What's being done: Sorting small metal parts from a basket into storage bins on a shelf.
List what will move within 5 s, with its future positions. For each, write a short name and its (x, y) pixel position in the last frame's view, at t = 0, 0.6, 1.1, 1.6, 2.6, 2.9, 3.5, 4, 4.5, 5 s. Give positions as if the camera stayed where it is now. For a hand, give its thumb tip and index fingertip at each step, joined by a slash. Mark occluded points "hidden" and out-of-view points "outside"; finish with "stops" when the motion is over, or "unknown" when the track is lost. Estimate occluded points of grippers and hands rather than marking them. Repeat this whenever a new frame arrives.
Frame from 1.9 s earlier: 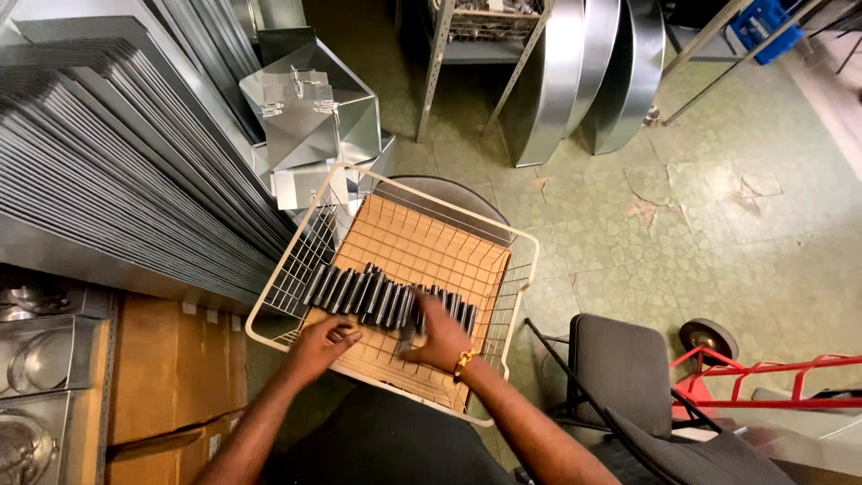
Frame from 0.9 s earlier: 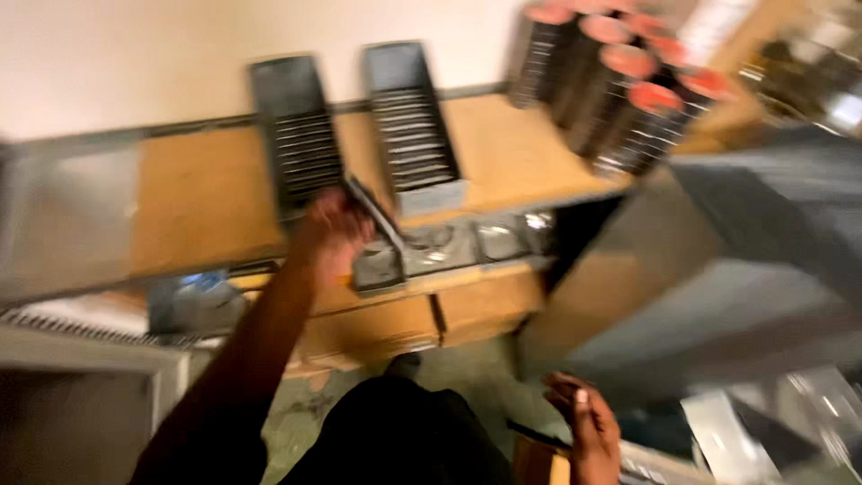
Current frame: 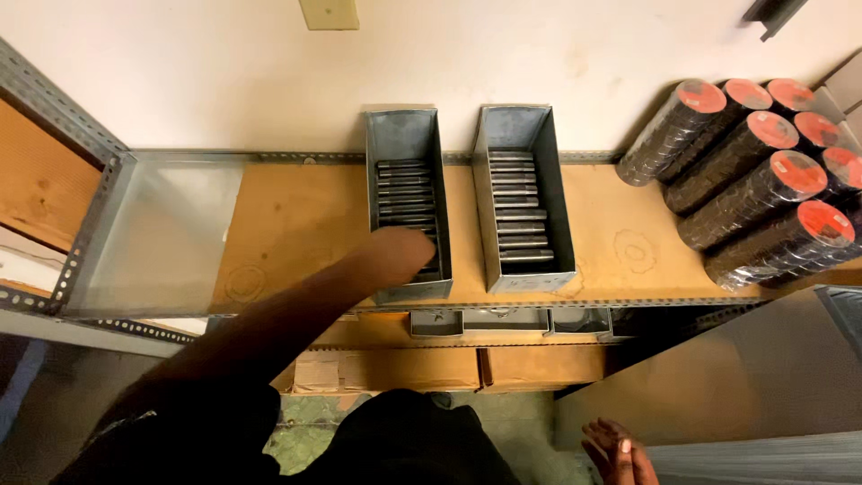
short dark steel pipe nipple: outside outside outside outside outside outside outside (460, 270) (434, 241) hidden
left hand: (404, 262)/(408, 266) (440, 259)/(431, 250) outside outside outside outside outside/(520, 482) (450, 295)/(467, 284) (419, 253)/(413, 246) (414, 241)/(413, 253)
right hand: (627, 443)/(603, 425) outside outside outside outside outside outside (486, 478)/(539, 484) (505, 483)/(498, 461) (506, 475)/(493, 450)

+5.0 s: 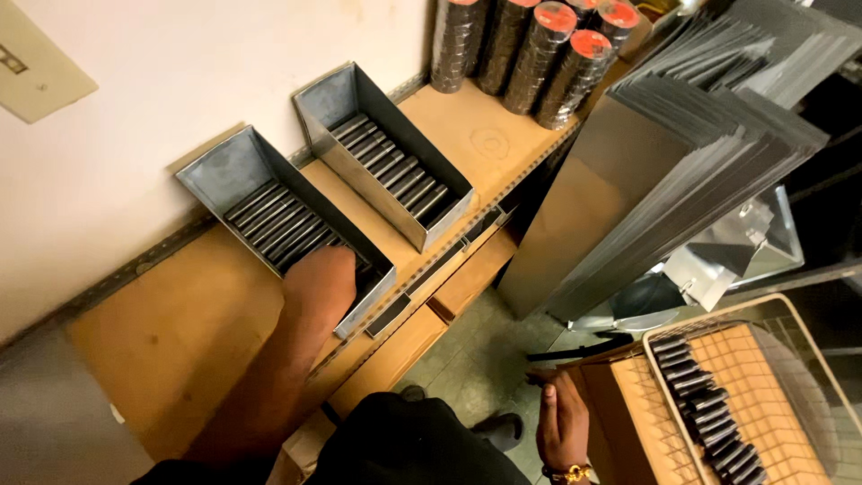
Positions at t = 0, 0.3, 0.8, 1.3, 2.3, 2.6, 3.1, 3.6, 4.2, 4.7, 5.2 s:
short dark steel pipe nipple: outside outside outside outside outside outside outside (739, 483) outside (789, 476) (686, 424)
left hand: (336, 276)/(342, 286) (334, 269)/(336, 277) (596, 384)/(587, 377) (698, 437)/(702, 416) (676, 420)/(658, 407) (673, 419)/(657, 406) (678, 424)/(661, 412) (675, 424)/(657, 411) (676, 421)/(658, 408) (736, 441)/(722, 439) (661, 416)/(659, 394)
right hand: (554, 386)/(528, 377) (571, 403)/(549, 394) (652, 467)/(639, 454) outside outside outside outside outside/(748, 463) outside/(794, 480) outside/(797, 455) (695, 475)/(741, 407)

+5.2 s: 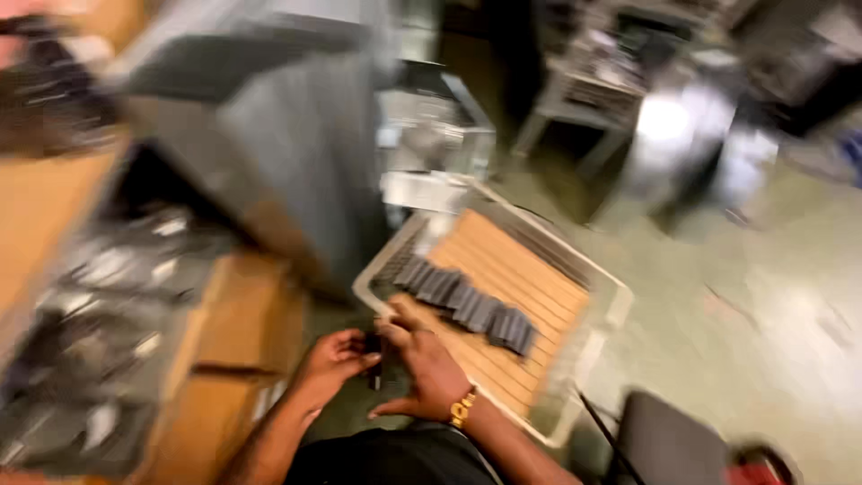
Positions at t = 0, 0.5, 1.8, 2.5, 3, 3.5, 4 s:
short dark steel pipe nipple: (374, 361) outside hidden hidden hidden hidden hidden
short dark steel pipe nipple: hidden hidden hidden hidden hidden (480, 304) (464, 291)
left hand: (376, 359)/(373, 337) outside outside (226, 359)/(220, 340) (398, 348)/(423, 296) (412, 351)/(425, 305) (412, 349)/(421, 309)
right hand: (374, 414)/(380, 323) (288, 398)/(293, 328) (301, 353)/(313, 304) (425, 340)/(444, 314) (492, 345)/(515, 318) (465, 326)/(484, 282) (451, 314)/(474, 270)

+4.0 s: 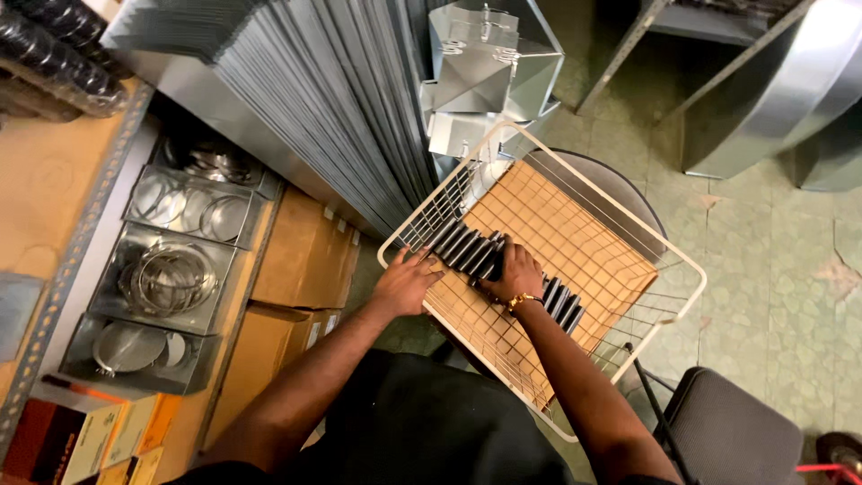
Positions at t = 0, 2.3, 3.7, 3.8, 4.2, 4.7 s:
short dark steel pipe nipple: (494, 260) outside hidden hidden hidden hidden
left hand: (431, 317)/(444, 276) outside (488, 304)/(472, 302) (499, 297)/(479, 296) (507, 289)/(486, 285) (499, 273)/(486, 284)
right hand: (477, 284)/(508, 237) (348, 258)/(336, 202) (491, 375)/(497, 374) (493, 378)/(499, 376) (492, 377)/(503, 378) (484, 373)/(504, 385)

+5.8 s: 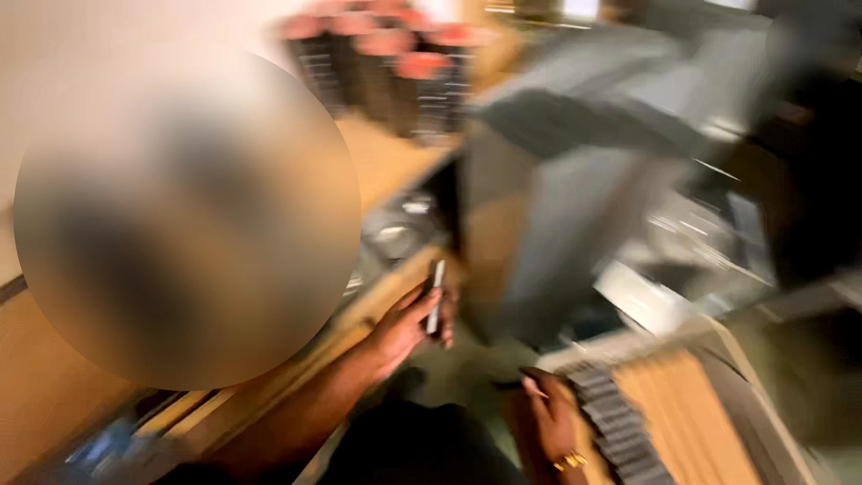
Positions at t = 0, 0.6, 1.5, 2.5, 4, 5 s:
short dark steel pipe nipple: (435, 298) (197, 136) hidden hidden hidden hidden
short dark steel pipe nipple: hidden hidden hidden (643, 472) (632, 471) (518, 413)
left hand: (437, 294)/(453, 299) (211, 155)/(196, 152) (241, 133)/(209, 135) (568, 421)/(561, 404) (567, 423)/(555, 417) (519, 411)/(529, 392)
right hand: (530, 384)/(522, 372) (458, 302)/(450, 298) (545, 388)/(556, 369) outside (610, 467)/(596, 474) (551, 459)/(544, 430)

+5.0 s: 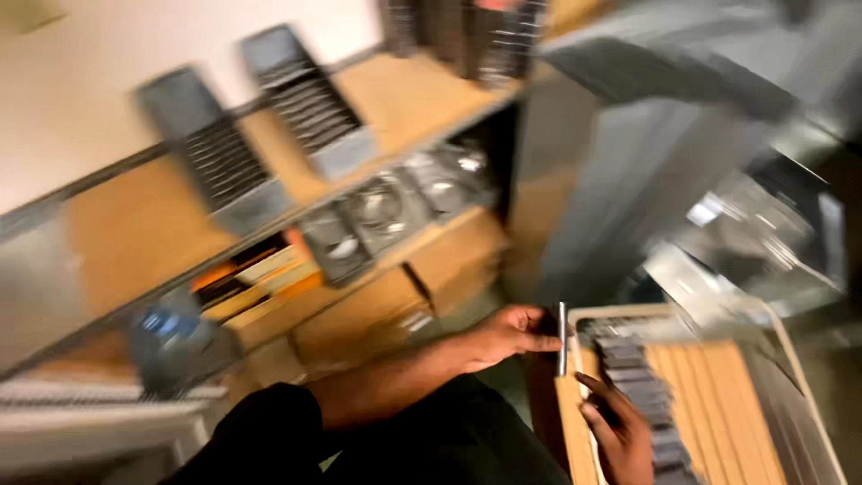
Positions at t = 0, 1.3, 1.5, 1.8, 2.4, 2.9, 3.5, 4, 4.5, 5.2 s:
short dark steel pipe nipple: (562, 338) (179, 83) (186, 83) (185, 85) (183, 90) (180, 94) hidden hidden hidden hidden
short dark steel pipe nipple: hidden hidden hidden hidden hidden hidden hidden (649, 435) (644, 421) (566, 298)
left hand: (560, 346)/(573, 333) (180, 112)/(187, 107) (181, 116)/(188, 118) (204, 137)/(210, 136) (200, 125)/(207, 129) (359, 163)/(348, 162) (553, 333)/(572, 308) (571, 374)/(578, 343) (569, 375)/(577, 346) (562, 288)/(561, 283)
right hand: (583, 404)/(579, 378) (499, 253)/(494, 243) (494, 239)/(489, 232) (495, 251)/(493, 240) (495, 251)/(490, 242) (532, 286)/(538, 265) (598, 387)/(607, 388) (612, 426)/(599, 449) (622, 413)/(620, 435) (559, 307)/(551, 325)

